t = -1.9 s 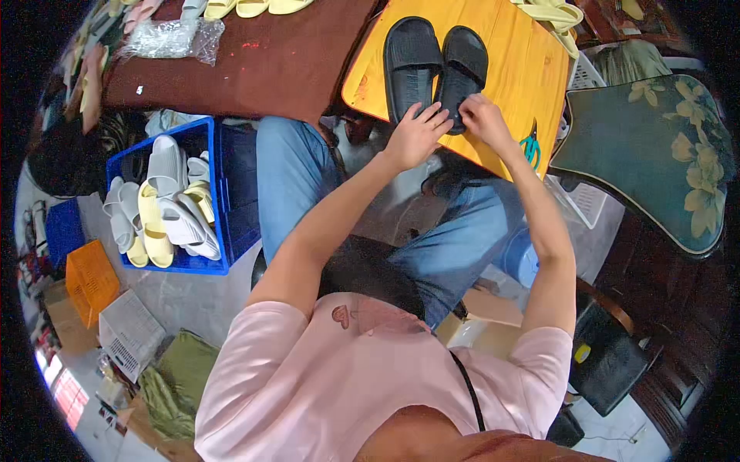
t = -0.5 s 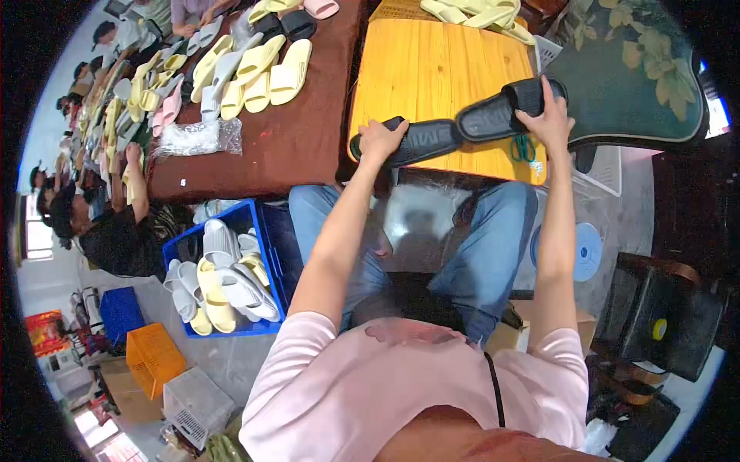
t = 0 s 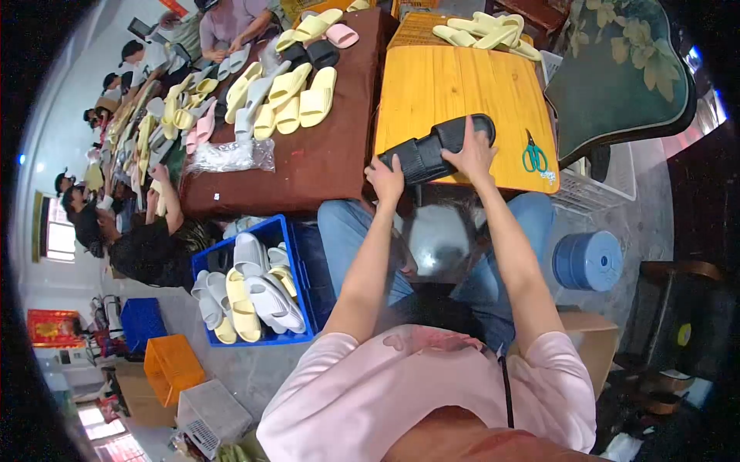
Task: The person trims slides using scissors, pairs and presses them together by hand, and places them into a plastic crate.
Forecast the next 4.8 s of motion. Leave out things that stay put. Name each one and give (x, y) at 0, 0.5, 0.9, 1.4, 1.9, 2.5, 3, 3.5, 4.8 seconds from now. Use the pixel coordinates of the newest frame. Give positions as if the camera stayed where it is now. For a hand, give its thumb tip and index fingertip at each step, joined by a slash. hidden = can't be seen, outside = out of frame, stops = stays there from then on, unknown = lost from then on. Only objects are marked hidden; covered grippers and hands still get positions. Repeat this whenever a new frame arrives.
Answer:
black slide sandal: (419, 162) (433, 172) (414, 208) (379, 246) (328, 259) (237, 300) (232, 291) (240, 287) (240, 298)
black slide sandal: (451, 141) (461, 156) (450, 189) (406, 230) (344, 233) (230, 294) (226, 281) (231, 286) (230, 293)
left hand: (395, 156)/(371, 154) (397, 181)/(393, 166) (346, 204)/(386, 196) (313, 247)/(339, 238) (284, 283)/(295, 272) (268, 325)/(261, 335) (243, 306)/(244, 316) (277, 301)/(270, 311) (326, 301)/(314, 302)
right hand: (446, 152)/(472, 116) (499, 119)/(503, 119) (495, 142)/(486, 142) (446, 187)/(448, 181) (363, 181)/(359, 170) (440, 221)/(438, 226) (576, 179)/(575, 179) (558, 129)/(561, 126) (552, 131)/(553, 131)

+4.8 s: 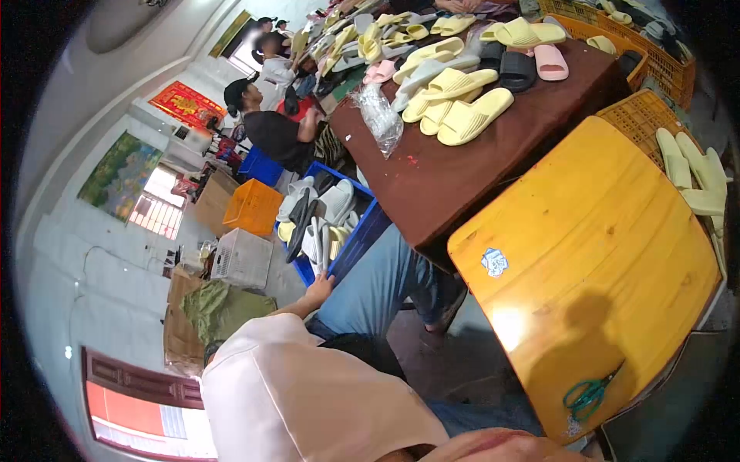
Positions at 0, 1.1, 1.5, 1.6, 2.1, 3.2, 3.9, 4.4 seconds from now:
light gray slide sandal: hidden hidden outside outside (373, 306) (458, 216) (484, 230) (484, 230)
light gray slide sandal: hidden hidden outside outside (509, 381) (567, 260) stops
teal-handled scissors: (590, 394) (590, 394) (590, 394) (590, 394) (590, 394) (605, 393) (533, 344) (495, 285)
left hand: (337, 288)/(332, 279) (343, 232)/(343, 221) (363, 249)/(367, 233) (373, 263)/(378, 247) (360, 250)/(363, 236) (439, 254)/(450, 235) (502, 241)/(507, 240) (497, 242)/(499, 243)

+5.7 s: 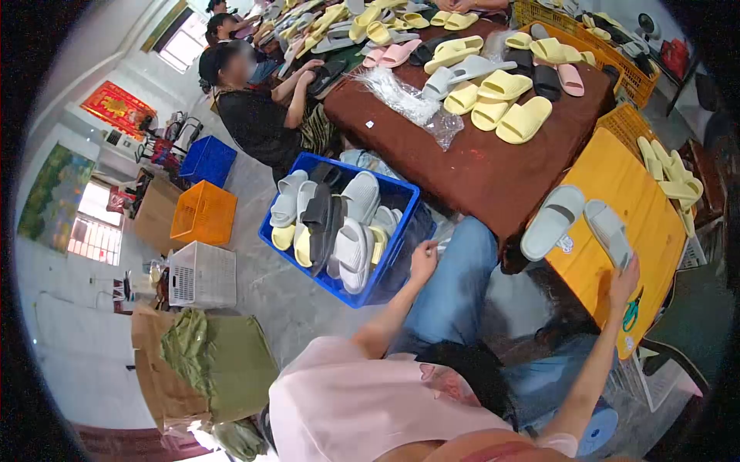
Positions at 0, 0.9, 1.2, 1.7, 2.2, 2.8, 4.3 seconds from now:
light gray slide sandal: (608, 233) (604, 257) (583, 269) (594, 282) (585, 274) (584, 273) (551, 302)
left hand: (435, 246)/(434, 243) (559, 256)/(556, 238) (564, 250)/(556, 227) (585, 292)/(608, 264) (579, 288)/(594, 273) (580, 285)/(593, 270) (541, 320)/(552, 279)
right hand: (620, 266)/(635, 252) (590, 291)/(615, 282) (591, 305)/(614, 279) (610, 303)/(613, 303) (604, 303)/(604, 302) (605, 297)/(606, 297) (570, 231)/(589, 205)

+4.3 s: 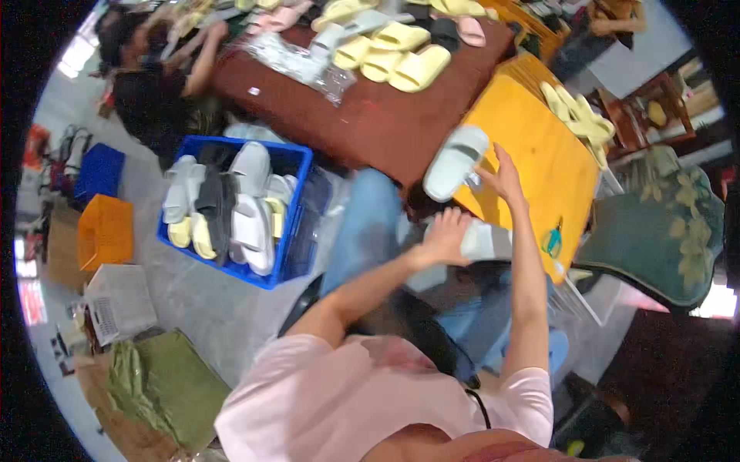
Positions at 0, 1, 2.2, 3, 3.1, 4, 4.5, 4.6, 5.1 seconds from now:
light gray slide sandal: (456, 163) (543, 208) (389, 220) (182, 187) (179, 185) (182, 190) stops
light gray slide sandal: (472, 240) (479, 190) (368, 229) (188, 189) (185, 188) (188, 196) stops
left hand: (465, 260)/(468, 217) (475, 210)/(474, 171) (352, 261)/(333, 208) (193, 210)/(168, 200) (195, 198)/(177, 196) (223, 205)/(196, 196) (219, 217)/(198, 195) (223, 215)/(198, 193) (238, 189)/(209, 177)
right hand: (479, 169)/(496, 143) (553, 209)/(582, 210) (401, 193)/(396, 187) (394, 203)/(392, 205) (401, 209)/(400, 211) (412, 221)/(411, 222) (406, 236)/(407, 238) (414, 241)/(413, 241) (421, 249)/(420, 247)

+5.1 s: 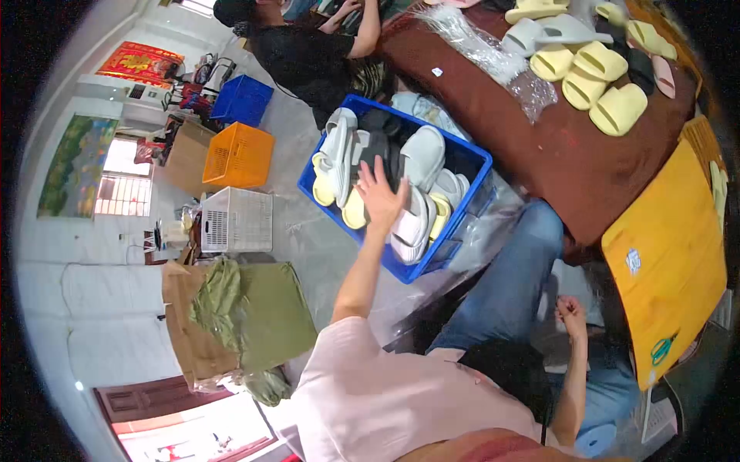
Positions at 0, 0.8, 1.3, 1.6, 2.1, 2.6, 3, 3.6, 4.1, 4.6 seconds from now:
teal-handled scissors: (663, 349) (663, 349) (663, 349) (663, 349) (663, 349) (663, 349) (663, 349) (663, 349) (667, 342) (639, 354)
pale yellow slide sandal: hidden hidden hidden hidden (664, 342) hidden hidden (673, 297) (664, 292) (664, 292)
pale yellow slide sandal: hidden hidden hidden hidden hidden hidden outside (653, 333) (660, 329) (662, 323)
left hand: (407, 181)/(376, 159) (417, 187)/(394, 166) (638, 319)/(654, 306) (654, 346)/(665, 334) (654, 349)/(665, 337) (648, 361)/(661, 340) (602, 458)/(646, 427) (640, 279)/(639, 234) (641, 279)/(656, 249) (633, 288)/(633, 284)
right hand: (559, 302)/(559, 299) (582, 320)/(582, 320) (642, 416)/(639, 414) (659, 385)/(659, 385) (661, 349)/(658, 349) unknown

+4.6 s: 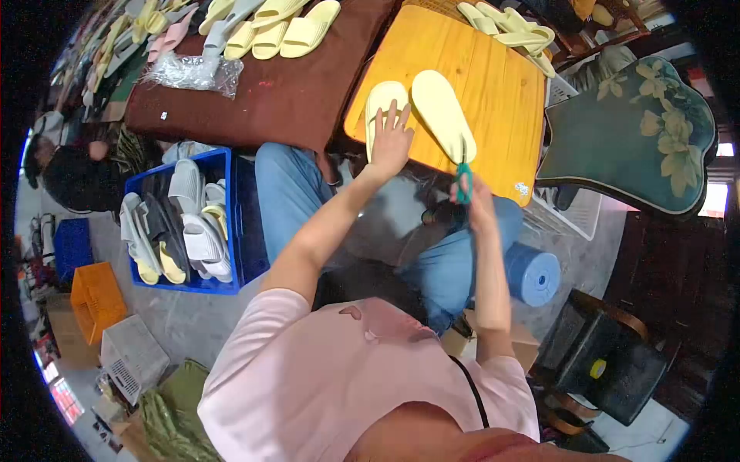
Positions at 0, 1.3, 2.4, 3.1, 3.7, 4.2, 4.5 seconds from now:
teal-handled scissors: (464, 178) (515, 151) (514, 161) stops
pale yellow slide sandal: (443, 115) (443, 115) (403, 167) (437, 130) stops
pale yellow slide sandal: (386, 119) (386, 119) (386, 119) (399, 130) (386, 119) stops
left hand: (406, 138)/(404, 136) (360, 219)/(362, 212) (366, 144)/(373, 144) (397, 109)/(390, 82) (423, 172)/(433, 159) stops
right hand: (462, 175)/(456, 178) (503, 149)/(515, 140) (435, 174)/(394, 170) (467, 135)/(468, 131) (452, 164)/(453, 165) (448, 164)/(451, 166) (449, 161)/(448, 158)

